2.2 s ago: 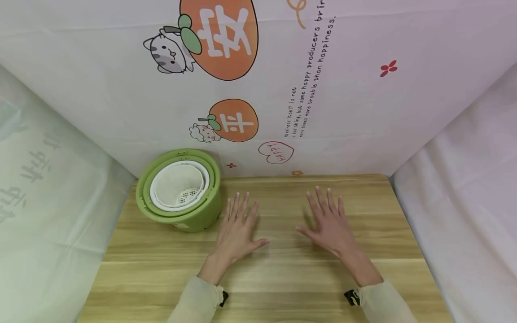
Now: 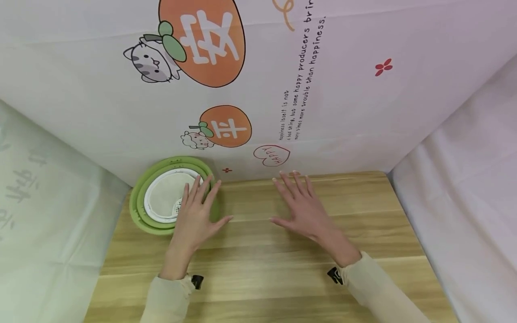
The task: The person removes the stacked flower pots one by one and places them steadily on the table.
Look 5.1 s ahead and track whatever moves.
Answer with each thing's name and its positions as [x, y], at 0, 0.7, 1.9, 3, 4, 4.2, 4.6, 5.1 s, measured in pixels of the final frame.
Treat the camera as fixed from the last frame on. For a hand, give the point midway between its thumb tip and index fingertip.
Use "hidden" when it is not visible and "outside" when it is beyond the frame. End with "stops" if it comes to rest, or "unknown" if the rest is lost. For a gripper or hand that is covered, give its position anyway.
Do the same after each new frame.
left hand: [231, 199] [200, 196] [170, 194] [161, 191] stops
right hand: [278, 200] [252, 199] [212, 201] [193, 202] [193, 211] stops

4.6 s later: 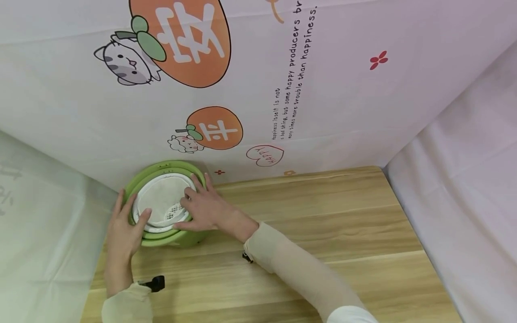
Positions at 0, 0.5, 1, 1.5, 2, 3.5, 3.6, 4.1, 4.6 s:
small cream scalloped flower pot: [165, 200] [162, 200] [162, 197] [159, 194] [154, 191] [172, 170] [176, 170] [186, 166] [200, 162]
left hand: [146, 201] [145, 200] [139, 199] [135, 199] stops
right hand: [184, 216] [183, 215] [179, 211] [177, 209] [172, 207] [189, 191] [192, 191] [202, 187] [215, 183]

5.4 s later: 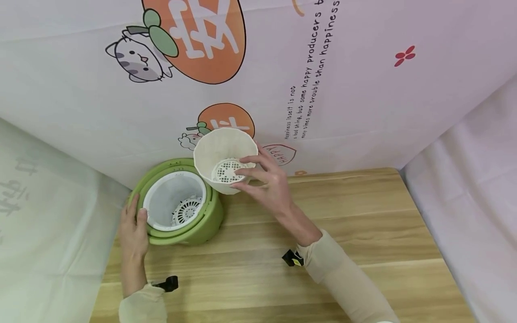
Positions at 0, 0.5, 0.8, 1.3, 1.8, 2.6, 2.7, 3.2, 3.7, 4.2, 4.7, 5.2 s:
small cream scalloped flower pot: [226, 159] [237, 162] [248, 163] [262, 168] [280, 173] [306, 176] [309, 177] [320, 176] [327, 176] [334, 176] [344, 176] [350, 177]
right hand: [241, 181] [251, 182] [261, 183] [275, 188] [292, 192] [318, 195] [321, 195] [330, 193] [337, 193] [343, 194] [353, 194] [358, 195]

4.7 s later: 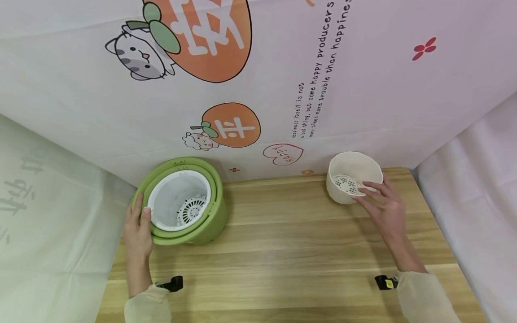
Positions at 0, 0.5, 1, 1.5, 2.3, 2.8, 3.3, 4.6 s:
small cream scalloped flower pot: [354, 177] [360, 178] [364, 179] stops
right hand: [363, 196] [368, 196] [372, 197] [375, 196] [379, 194] [376, 192] [369, 189] [327, 188]

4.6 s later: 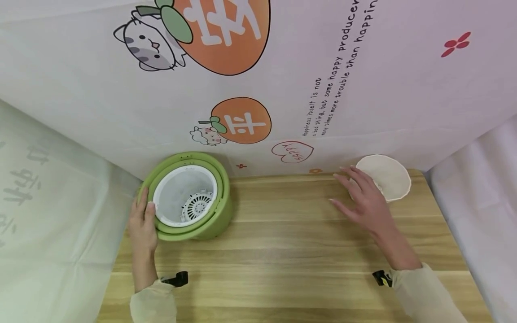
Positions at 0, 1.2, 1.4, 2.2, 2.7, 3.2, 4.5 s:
right hand: [338, 189] [300, 189] [292, 189] [259, 198] [244, 201] [237, 204] [213, 213]

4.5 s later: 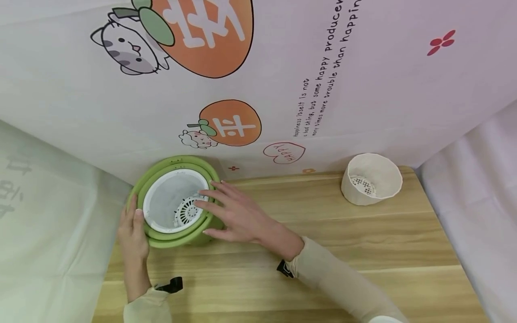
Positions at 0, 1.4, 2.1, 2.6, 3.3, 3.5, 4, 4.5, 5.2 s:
right hand: [204, 218] [189, 218] [186, 217] [193, 220] [191, 222] stops

